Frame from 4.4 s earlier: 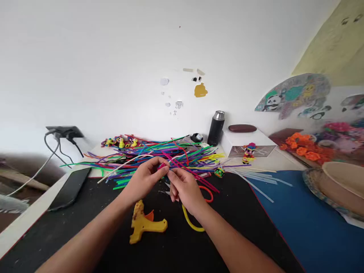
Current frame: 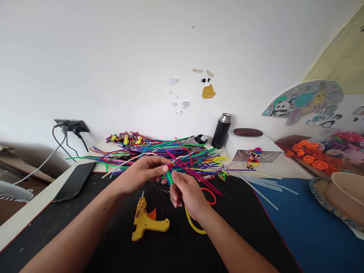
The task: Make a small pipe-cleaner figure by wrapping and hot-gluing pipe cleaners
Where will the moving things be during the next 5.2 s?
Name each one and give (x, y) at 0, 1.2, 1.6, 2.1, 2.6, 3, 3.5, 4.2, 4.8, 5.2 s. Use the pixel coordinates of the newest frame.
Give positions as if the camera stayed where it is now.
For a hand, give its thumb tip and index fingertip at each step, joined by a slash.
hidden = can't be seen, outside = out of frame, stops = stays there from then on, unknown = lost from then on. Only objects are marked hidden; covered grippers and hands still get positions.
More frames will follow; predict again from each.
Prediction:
left hand: (172, 168)/(172, 170) (170, 173)/(168, 174) (174, 172)/(169, 172) (169, 163)/(171, 163) (171, 166)/(170, 170) (170, 165)/(170, 170) (167, 162)/(170, 162) (156, 150)/(147, 157) (170, 160)/(171, 155) (170, 166)/(172, 161)
right hand: (173, 169)/(167, 185) (169, 171)/(160, 188) (171, 170)/(162, 187) (172, 169)/(162, 186) (173, 168)/(167, 186) (168, 173)/(162, 184) (168, 173)/(162, 184) (171, 171)/(164, 183) (173, 169)/(167, 181) (172, 171)/(170, 178)

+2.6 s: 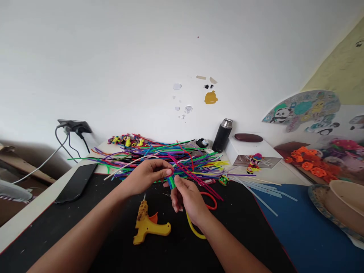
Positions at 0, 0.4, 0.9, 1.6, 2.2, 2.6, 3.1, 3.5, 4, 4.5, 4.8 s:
small pink, green and blue pipe-cleaner figure: (171, 178) (170, 178) (170, 178) (172, 176) (174, 173) (171, 173) (176, 170) (176, 172) (172, 167) (176, 174) (177, 174)
left hand: (175, 170)/(173, 174) (173, 169)/(172, 174) (170, 166)/(172, 166) (160, 154)/(151, 161) (174, 165)/(174, 159) (174, 170)/(175, 165) (179, 170)/(178, 167) (179, 175)/(175, 181) (174, 164)/(175, 161) (181, 171)/(180, 169) (180, 171)/(180, 169)
right hand: (176, 173)/(170, 189) (171, 177)/(165, 187) (171, 177)/(165, 187) (174, 175)/(167, 187) (176, 173)/(170, 185) (176, 175)/(173, 182) (175, 174)/(176, 182) (170, 179)/(178, 183) (184, 167)/(182, 170) (179, 172)/(176, 170) (179, 172)/(176, 172)

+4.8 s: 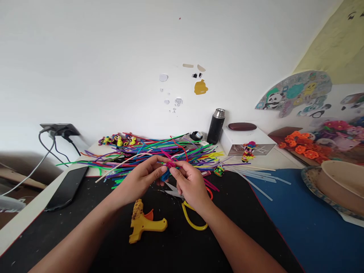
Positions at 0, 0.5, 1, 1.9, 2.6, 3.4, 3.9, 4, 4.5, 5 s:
small pink, green and blue pipe-cleaner figure: (168, 169) (170, 164) (172, 165) (172, 165) (169, 168) (163, 164) (158, 159) (156, 158) (150, 154) (137, 142)
left hand: (170, 166)/(171, 164) (169, 167)/(168, 161) (172, 172)/(171, 164) (174, 170)/(176, 160) (174, 174)/(176, 162) (163, 162)/(169, 155) (158, 158)/(164, 152) (157, 156)/(162, 151) (148, 151)/(154, 147) (135, 140)/(140, 138)
right hand: (170, 167)/(169, 167) (176, 160)/(173, 167) (177, 160)/(174, 170) (181, 157)/(177, 167) (177, 160)/(176, 169) (177, 170)/(181, 176) (174, 172)/(179, 181) (172, 171)/(180, 183) (171, 168)/(176, 181) (170, 172)/(177, 190)

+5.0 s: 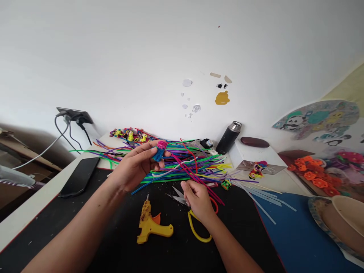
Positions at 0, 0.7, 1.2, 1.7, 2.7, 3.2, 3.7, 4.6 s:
small pink, green and blue pipe-cleaner figure: (160, 151) (133, 163) (134, 172) (137, 173) (144, 176) (156, 185) (157, 188) (129, 179)
long magenta pipe cleaner: (197, 178) (197, 178) (197, 178) (182, 163) (173, 193) (178, 201) (190, 236) (157, 207)
left hand: (159, 150)/(162, 146) (131, 163)/(135, 159) (132, 170)/(139, 168) (135, 172)/(143, 168) (144, 175)/(150, 165) (158, 190)/(162, 175) (166, 195)/(168, 191) (138, 179)/(137, 183)
right hand: (182, 181)/(187, 199) (170, 185)/(170, 191) (174, 187)/(172, 184) (179, 164)/(182, 165) (161, 186)/(166, 192) (173, 200)/(176, 208) (173, 198)/(171, 212) (159, 211)/(156, 213)

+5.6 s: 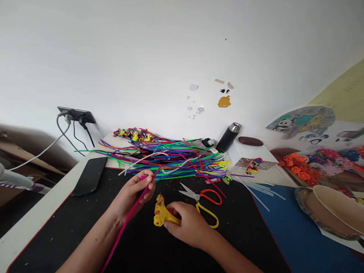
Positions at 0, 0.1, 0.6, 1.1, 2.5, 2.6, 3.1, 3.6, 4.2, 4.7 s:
small pink, green and blue pipe-cleaner figure: (143, 179) (143, 178) (159, 175) (163, 177) (160, 180) stops
long magenta pipe cleaner: (128, 218) (128, 217) (150, 209) (155, 211) (154, 215) (154, 215) (155, 215) (154, 215) stops
yellow hot glue gun: (163, 214) (168, 207) (201, 180) (203, 180) (198, 182) (197, 182) (197, 182) (196, 183) stops
left hand: (154, 177)/(152, 178) (155, 175)/(154, 175) (171, 173)/(166, 176) (175, 174)/(170, 177) (174, 179)/(167, 178) stops
right hand: (165, 225)/(164, 215) (166, 216)/(166, 208) (196, 180)/(190, 185) (197, 179)/(190, 189) (191, 182)/(187, 199) (190, 182)/(187, 198) (190, 181)/(187, 197) (189, 183)/(186, 197) stops

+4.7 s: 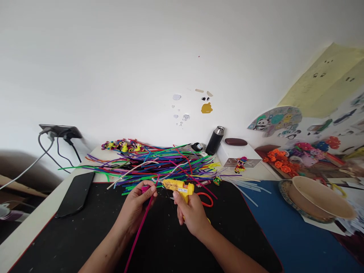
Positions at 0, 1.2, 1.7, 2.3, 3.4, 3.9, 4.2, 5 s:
small pink, green and blue pipe-cleaner figure: (146, 189) (121, 182) (136, 190) (143, 187) (151, 178) (151, 181) (152, 181) (151, 184)
long magenta pipe cleaner: (140, 225) (120, 220) (139, 224) (147, 222) (155, 210) (172, 212) (173, 213) (170, 215)
yellow hot glue gun: (181, 189) hidden (159, 217) (155, 227) stops
left hand: (159, 185)/(154, 187) (135, 179)/(131, 177) (149, 186)/(146, 186) (157, 184)/(152, 186) (160, 178)/(160, 171) (160, 180)/(162, 174) (161, 178)/(164, 176) (163, 182)/(159, 189)

